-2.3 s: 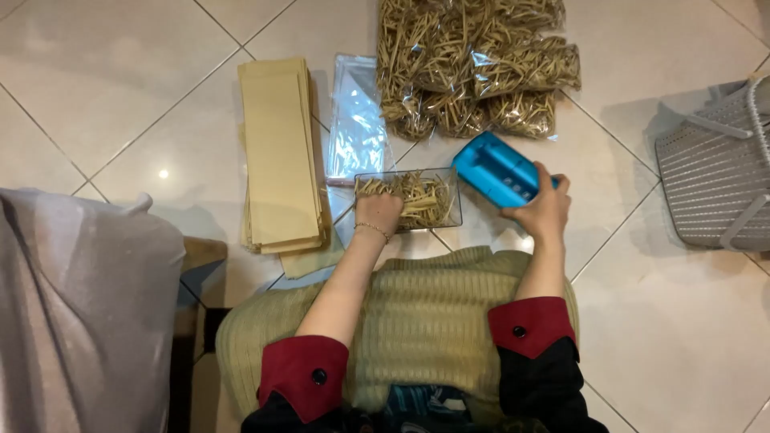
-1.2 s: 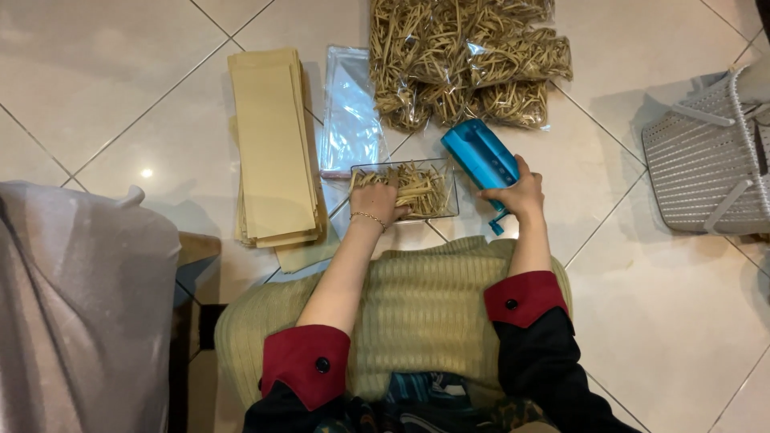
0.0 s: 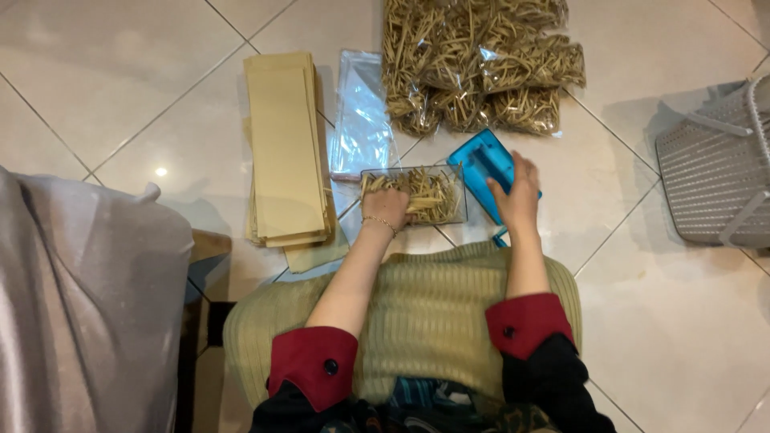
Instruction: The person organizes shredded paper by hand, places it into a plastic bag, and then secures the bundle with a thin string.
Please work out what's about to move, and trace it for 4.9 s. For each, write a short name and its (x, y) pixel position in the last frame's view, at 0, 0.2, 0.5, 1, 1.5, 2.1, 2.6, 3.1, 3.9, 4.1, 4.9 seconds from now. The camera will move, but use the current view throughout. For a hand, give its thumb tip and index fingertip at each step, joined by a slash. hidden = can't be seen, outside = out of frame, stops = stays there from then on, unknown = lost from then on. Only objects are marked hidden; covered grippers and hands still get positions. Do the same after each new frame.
clear plastic shredder bin: (414, 196) (413, 194) (424, 211) stops
bundle of shredded brown paper: (420, 195) (420, 192) (433, 207) (427, 205) (422, 211) (425, 201) (416, 207) stops
clear plastic bag: hidden hidden hidden hidden hidden hidden hidden hidden (367, 131) (384, 120) (360, 119)
left hand: (409, 218)/(400, 207) (404, 212)/(399, 207) (415, 209)/(416, 212) (421, 222)/(419, 195) (400, 214)/(398, 216) (398, 211)/(402, 218) (414, 215)/(419, 203) (347, 165)/(346, 153) (365, 148)/(367, 144) (373, 151)/(372, 145) (360, 157)/(363, 139)
right hand: (489, 180)/(514, 153) (448, 188)/(452, 156) (472, 210)/(461, 174) (435, 217)/(434, 215) (433, 216)/(432, 212) (452, 250)/(438, 203) (393, 228)/(391, 183) (416, 209)/(413, 195) (415, 210)/(410, 184) (410, 213)/(409, 175) (413, 217)/(410, 179)

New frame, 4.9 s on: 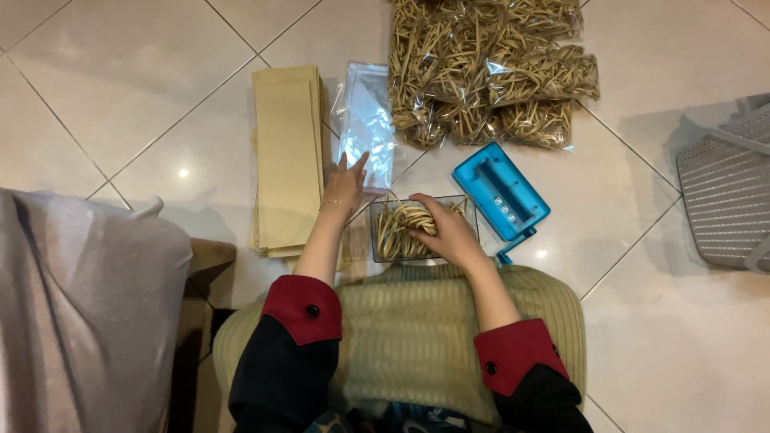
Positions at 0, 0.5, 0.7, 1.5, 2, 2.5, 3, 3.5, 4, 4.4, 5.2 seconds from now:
bundle of shredded brown paper: (413, 223) (410, 230) (409, 236) (409, 236) (409, 236) (409, 236) (409, 236) (409, 236) (409, 236) (402, 229) (433, 212)
clear plastic bag: (365, 135) (364, 130) (368, 151) (407, 181) (393, 141) (388, 162) (375, 164) (400, 163) (340, 146) (320, 155) (347, 150)
left hand: (364, 172)/(368, 154) (340, 134)/(333, 122) (337, 147)/(341, 139) (405, 193)/(374, 165) (365, 177)/(326, 147) (404, 193)/(395, 171) (403, 190)/(379, 169) (417, 209)/(380, 148) (366, 176)/(315, 136) (346, 170)/(299, 135) (375, 169)/(323, 137)
right hand: (413, 236)/(410, 198) (410, 260)/(408, 200) (419, 271)/(422, 197) (446, 204)/(442, 192) (424, 224)/(429, 214) (431, 218)/(440, 197) (432, 218)/(424, 199) (463, 209)/(459, 219) (427, 252)/(428, 197) (400, 254)/(390, 207) (418, 215)/(428, 180)

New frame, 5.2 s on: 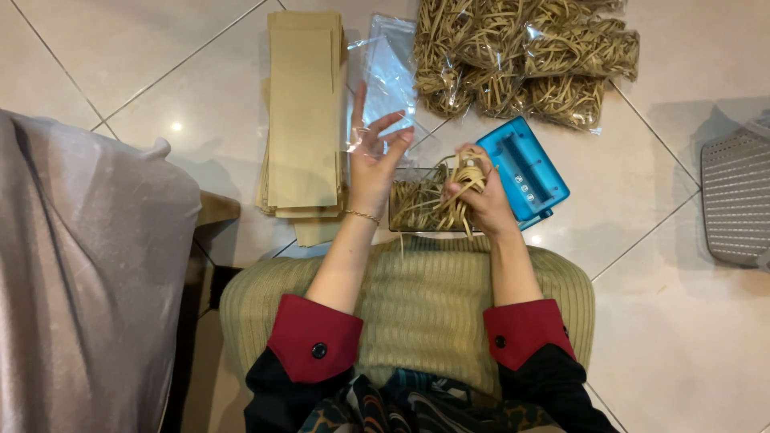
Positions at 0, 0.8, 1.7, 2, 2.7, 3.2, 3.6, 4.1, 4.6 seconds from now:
bundle of shredded brown paper: (463, 183) (465, 182) (442, 183) (464, 180) (461, 187) (467, 184) (469, 181) (454, 178) (456, 179)
clear plastic bag: (381, 106) (395, 126) (393, 119) (405, 136) (410, 122) (409, 120) (407, 125) stops
left hand: (411, 130)/(355, 90) (442, 177)/(424, 152) (423, 157)/(423, 149) (447, 171)/(450, 162) (446, 164)/(447, 156) (432, 164)/(442, 151) (448, 172)/(454, 168) (433, 164)/(438, 151) (449, 165)/(450, 152)
right hand: (446, 185)/(459, 149) (443, 175)/(452, 173) (449, 190)/(438, 173) (458, 174)/(480, 158) (441, 180)/(458, 176) (454, 177)/(477, 167) (461, 177)/(480, 159) (446, 194)/(464, 147) (454, 168)/(460, 164)

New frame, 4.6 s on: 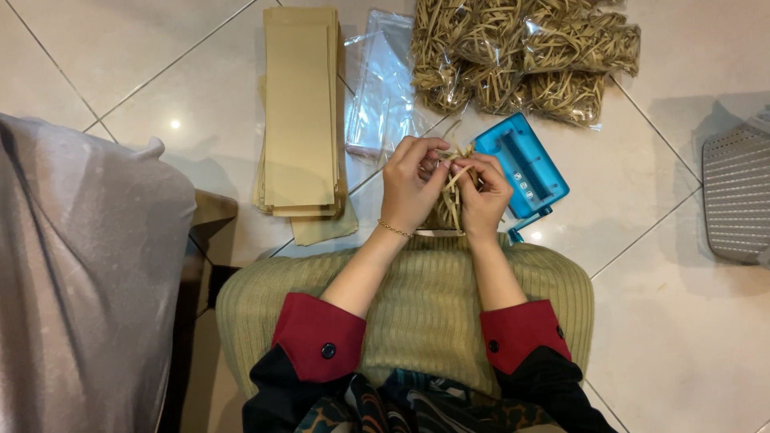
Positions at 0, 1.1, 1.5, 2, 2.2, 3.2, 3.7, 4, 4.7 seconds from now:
bundle of shredded brown paper: (454, 176) (451, 173) (449, 176) (439, 178) (449, 179) (446, 181) (426, 168) (437, 164) (421, 160)
left hand: (447, 161)/(448, 147) (435, 163)/(446, 147) (440, 160)/(448, 150) (430, 151)/(431, 143) (460, 169)/(458, 156) (460, 163)/(435, 142) (413, 137)/(396, 119) (442, 143)/(414, 123) (403, 149)/(364, 117)
right hand: (453, 164)/(458, 160) (456, 166)/(479, 135) (455, 166)/(458, 154) (443, 169)/(442, 160) (449, 167)/(455, 163) (463, 157)/(484, 160) (414, 193)/(430, 153) (455, 172)/(461, 171) (406, 195)/(443, 157)

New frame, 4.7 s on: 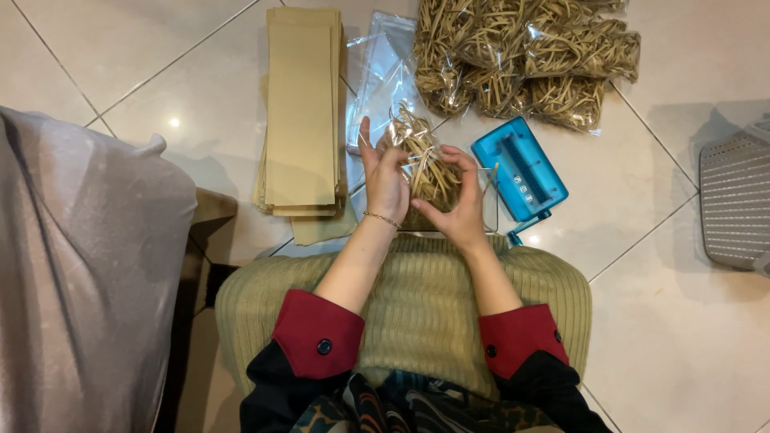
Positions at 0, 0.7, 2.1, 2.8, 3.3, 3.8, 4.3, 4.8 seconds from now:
bundle of shredded brown paper: (423, 161) (423, 149) (408, 122) (376, 99) (391, 111) (387, 104) (382, 104) (424, 104)
clear plastic bag: (401, 111) (409, 102) (372, 85) (361, 82) (372, 82) (367, 81) (362, 83) (416, 89)
left hand: (406, 150)/(367, 118) (435, 144)/(423, 136) (454, 153)/(427, 134) (424, 132)/(377, 118) (422, 144)/(397, 120) (422, 142)/(392, 121) (424, 140)/(382, 127) (466, 163)/(432, 136)
right hand: (408, 196)/(445, 159) (439, 177)/(438, 174) (456, 172)/(460, 158) (462, 186)/(459, 191) (404, 230)/(396, 228) (397, 233)/(391, 229) (458, 167)/(447, 162) (460, 164)/(490, 169)

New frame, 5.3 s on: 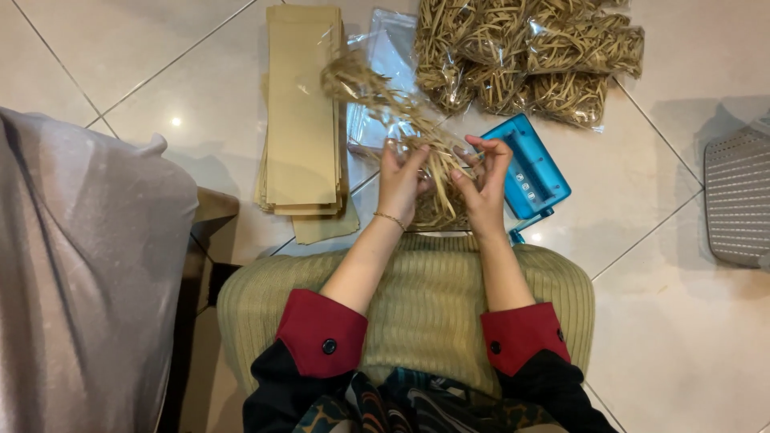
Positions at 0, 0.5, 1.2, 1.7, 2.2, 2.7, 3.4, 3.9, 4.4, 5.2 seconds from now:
bundle of shredded brown paper: (399, 119) (406, 128) (404, 110) (434, 111) (444, 104) (367, 119) (415, 98) (391, 111) (396, 101) (363, 122)
clear plastic bag: (380, 102) (382, 109) (390, 91) (424, 92) (435, 84) (350, 105) (403, 84) (379, 100) (386, 89) (345, 109)
left hand: (430, 141)/(401, 135) (430, 139)/(415, 129) (457, 153)/(410, 118) (476, 167)/(452, 141) (487, 189)/(459, 148) (424, 141)/(401, 142) (481, 183)/(461, 149) (389, 118)/(378, 119) (454, 153)/(407, 116) (400, 140)/(377, 143)
right hand: (457, 167)/(488, 146) (457, 177)/(472, 172) (453, 187)/(468, 168) (458, 166)/(487, 149) (476, 174)/(498, 158) (425, 193)/(470, 151) (485, 206)/(470, 143) (464, 173)/(482, 153) (452, 180)/(461, 160) (405, 200)/(453, 158)

